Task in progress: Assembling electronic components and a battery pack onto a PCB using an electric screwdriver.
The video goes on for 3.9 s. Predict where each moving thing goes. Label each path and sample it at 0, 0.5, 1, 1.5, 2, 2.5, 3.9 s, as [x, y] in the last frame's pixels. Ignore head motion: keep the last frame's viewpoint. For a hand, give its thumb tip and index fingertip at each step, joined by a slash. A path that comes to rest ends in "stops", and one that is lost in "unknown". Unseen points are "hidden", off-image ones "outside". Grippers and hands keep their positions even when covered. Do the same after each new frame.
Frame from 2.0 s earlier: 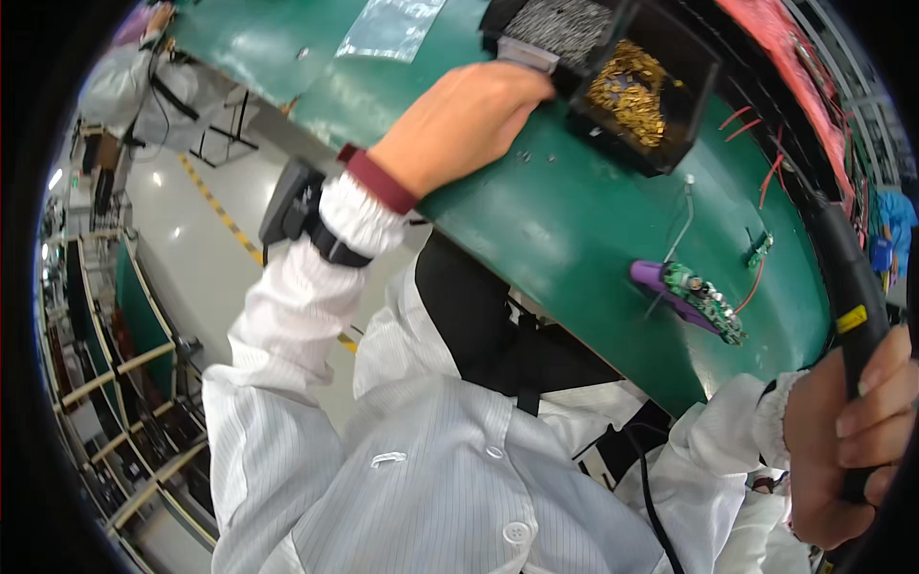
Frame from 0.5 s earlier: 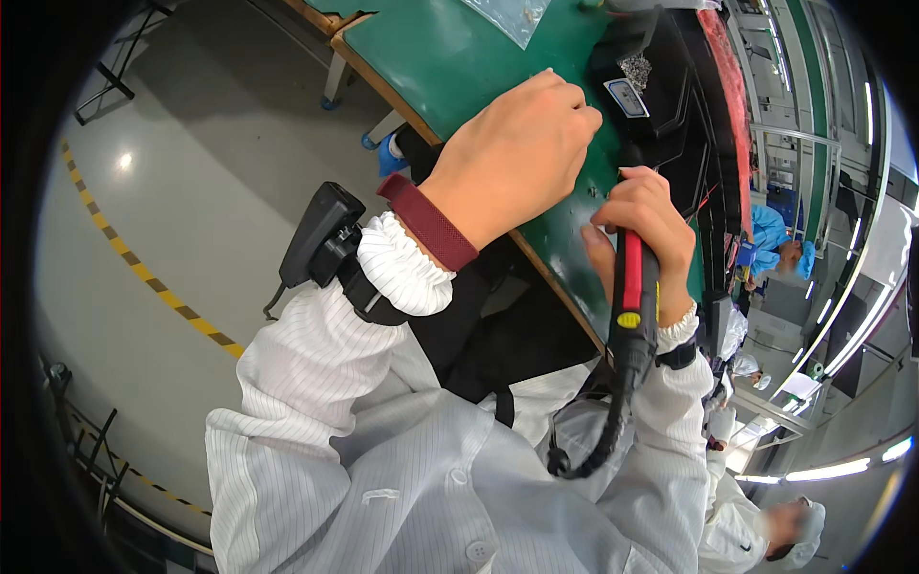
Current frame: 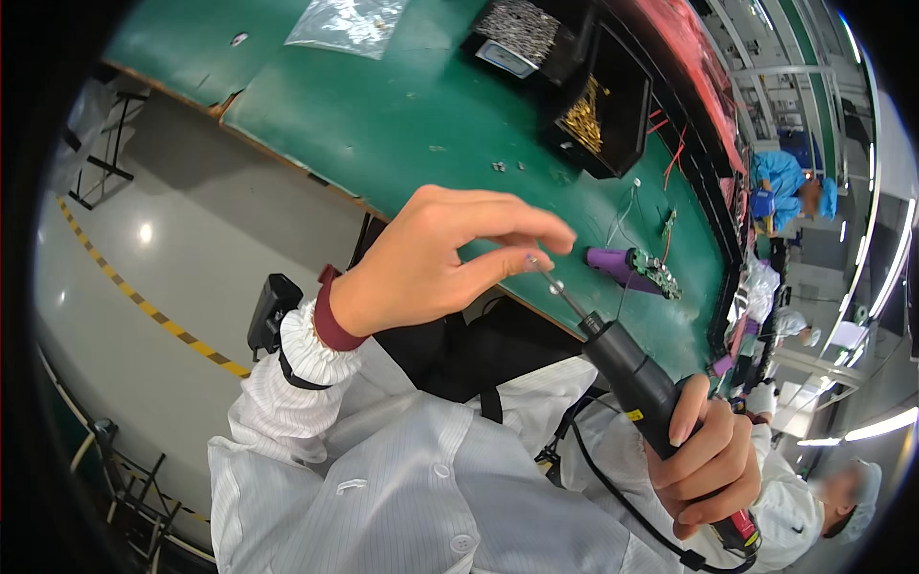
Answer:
black and red electric screwdriver: [661, 409] [701, 387] [754, 321] [748, 301] [747, 282] [747, 282] [743, 359]
left hand: [520, 255]/[560, 234] [561, 276]/[588, 253] [613, 283]/[638, 248] [618, 287]/[639, 252] [619, 286]/[640, 251] [625, 285]/[643, 251] [510, 170]/[530, 166]
right hand: [664, 536]/[684, 515] [756, 487]/[758, 458] [823, 332]/[818, 330] [846, 336]/[833, 319] [864, 331]/[848, 294] [875, 339]/[857, 284] [790, 401]/[783, 376]

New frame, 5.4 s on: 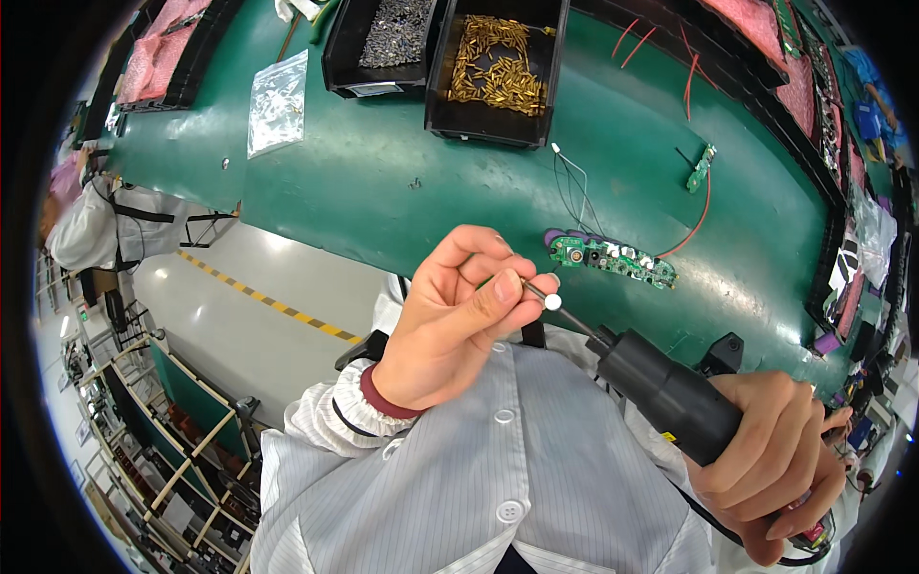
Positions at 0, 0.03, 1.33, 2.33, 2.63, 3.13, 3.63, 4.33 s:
black and red electric screwdriver: [696, 416] [693, 415] [653, 355] [606, 336] [604, 332] [643, 324] [634, 317] [606, 305]
left hand: [489, 283]/[500, 242] [492, 285]/[501, 244] [574, 278]/[591, 237] [579, 275]/[589, 238] [578, 274]/[588, 238] [578, 275]/[584, 239] [583, 272]/[586, 238] [584, 269]/[590, 236]
right hand: [748, 555]/[769, 519] [746, 555]/[767, 520] [685, 487]/[741, 499] outside/[727, 461] outside/[688, 474] outside/[758, 476] outside/[723, 474] outside/[663, 509]

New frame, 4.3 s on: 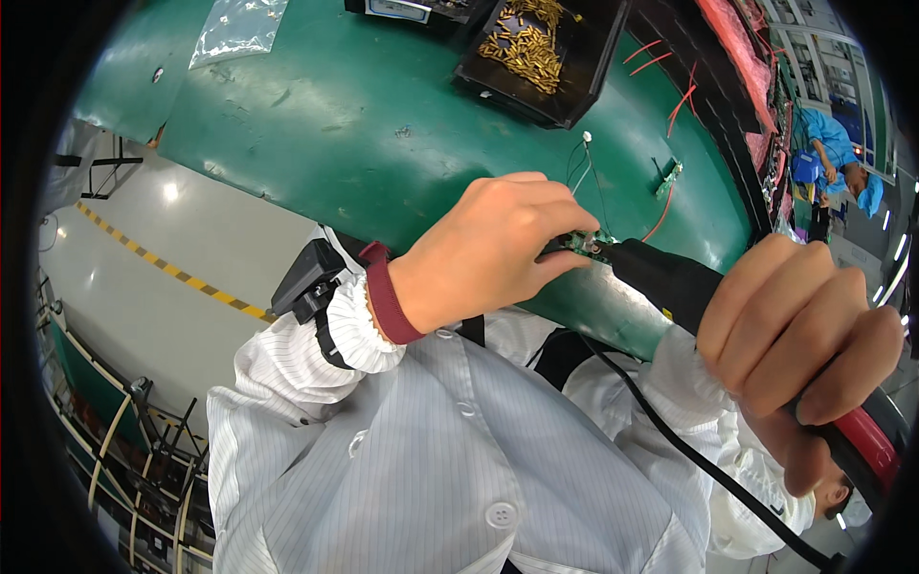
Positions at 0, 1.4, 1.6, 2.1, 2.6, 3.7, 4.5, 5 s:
black and red electric screwdriver: [718, 313] [694, 265] stops
long green circuit board with purple battery pack: [583, 245] [607, 253] [603, 253] [600, 246] [606, 252] [603, 247] [624, 258] [609, 252]
left hand: [571, 258]/[590, 228] [293, 282]/[303, 286] stops
right hand: [754, 539]/[807, 442] [641, 276]/[644, 253] [638, 275]/[638, 263] [623, 266]/[633, 281] [632, 271]/[639, 278] [636, 269]/[642, 270] [642, 275]/[651, 281] [671, 277]/[672, 271]

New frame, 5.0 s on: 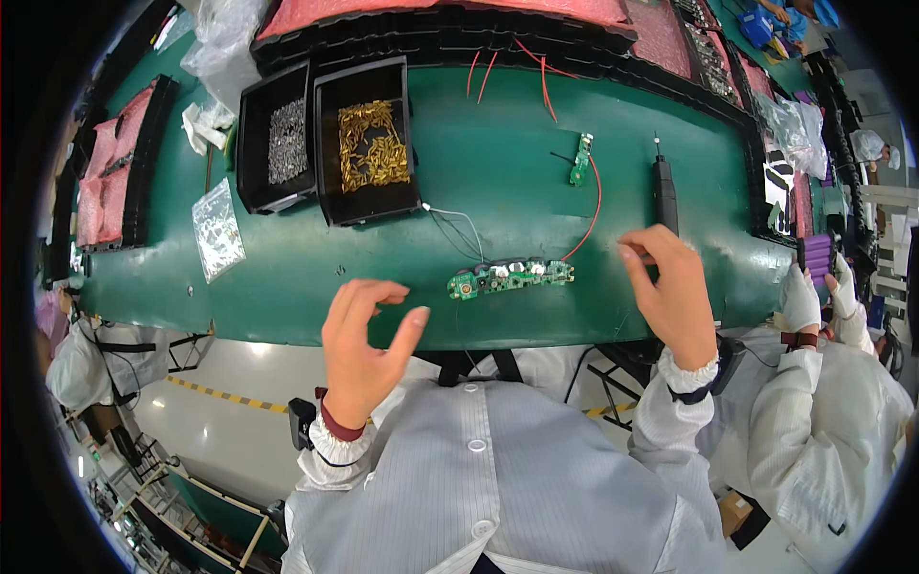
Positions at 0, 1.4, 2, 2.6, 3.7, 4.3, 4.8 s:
long green circuit board with purple battery pack: [510, 277] [510, 277] [505, 270] [512, 249] stops
small green circuit board with red wire: [580, 159] [628, 244] [544, 253] [529, 212] [524, 220] [527, 225] [534, 235]
left hand: [418, 315]/[400, 296] [527, 303]/[531, 250] [487, 291]/[477, 253] [495, 253]/[483, 213] [498, 254]/[483, 208] [492, 253]/[484, 208] [483, 251]/[489, 227]
right hand: [628, 249]/[629, 243] [617, 275]/[621, 239] [582, 265]/[575, 238] [568, 212]/[558, 210] [558, 227]/[545, 216] [557, 242]/[547, 225] [562, 258]/[552, 231]

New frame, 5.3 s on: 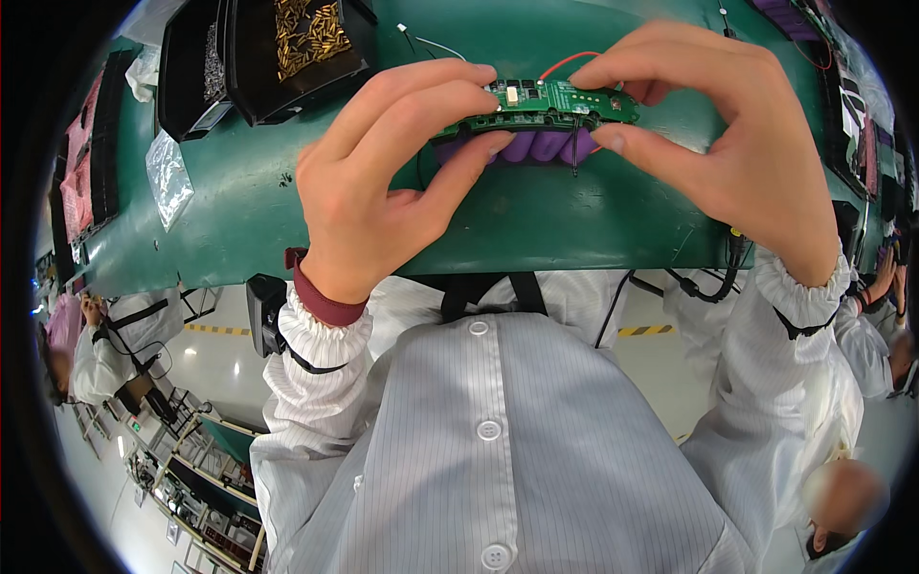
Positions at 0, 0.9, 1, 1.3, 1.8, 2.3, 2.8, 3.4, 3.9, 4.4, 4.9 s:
black and red electric screwdriver: [735, 234] [735, 234] [735, 234] [735, 234] [735, 234] [735, 234] [738, 121] [888, 250] [744, 382] [666, 420] hidden
long green circuit board with purple battery pack: [517, 129] [525, 134] [525, 134] [526, 136] [514, 160] stops
small green circuit board with red wire: [560, 100] [561, 107] [560, 107] [557, 112] [556, 148] [553, 154] [581, 161] stops
left hand: [482, 135]/[480, 94] [476, 138]/[486, 109] [479, 139]/[487, 112] [486, 139]/[489, 118] [482, 172]/[493, 160] [473, 187]/[484, 165] [289, 210]/[274, 177] [290, 182]/[288, 167] [248, 178]/[253, 170] [309, 246]/[350, 236] [329, 257]/[378, 244]
right hand: [617, 128]/[592, 85] [636, 141]/[626, 102] [636, 140]/[627, 103] [636, 147]/[637, 121] [625, 182]/[629, 174] [696, 182]/[678, 159] [749, 142]/[729, 123] [900, 361]/[900, 309] unknown

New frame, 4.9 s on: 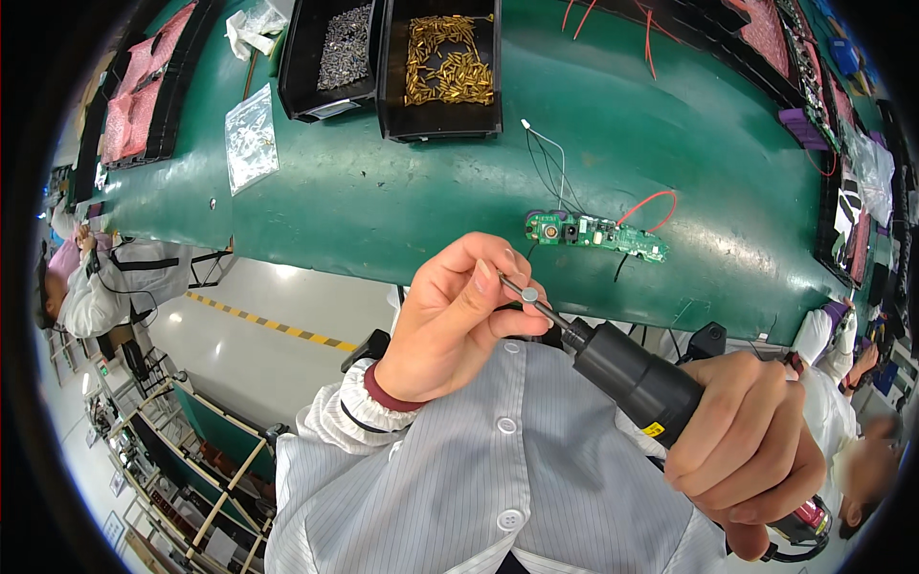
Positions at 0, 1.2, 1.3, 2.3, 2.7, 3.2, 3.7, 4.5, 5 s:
black and red electric screwdriver: hidden [745, 352] [740, 346] [694, 305] [684, 307] [778, 380] [712, 454] [688, 448] [689, 418]
long green circuit board with purple battery pack: [589, 232] [589, 232] [589, 232] [607, 234] [587, 227] stops
left hand: [471, 269]/[504, 269] [574, 269]/[580, 211] [578, 262]/[588, 214] [598, 259]/[599, 222] [425, 204]/[416, 193] [359, 176]/[362, 165] [496, 356]/[463, 287] [511, 358]/[481, 290] [495, 388]/[470, 298]

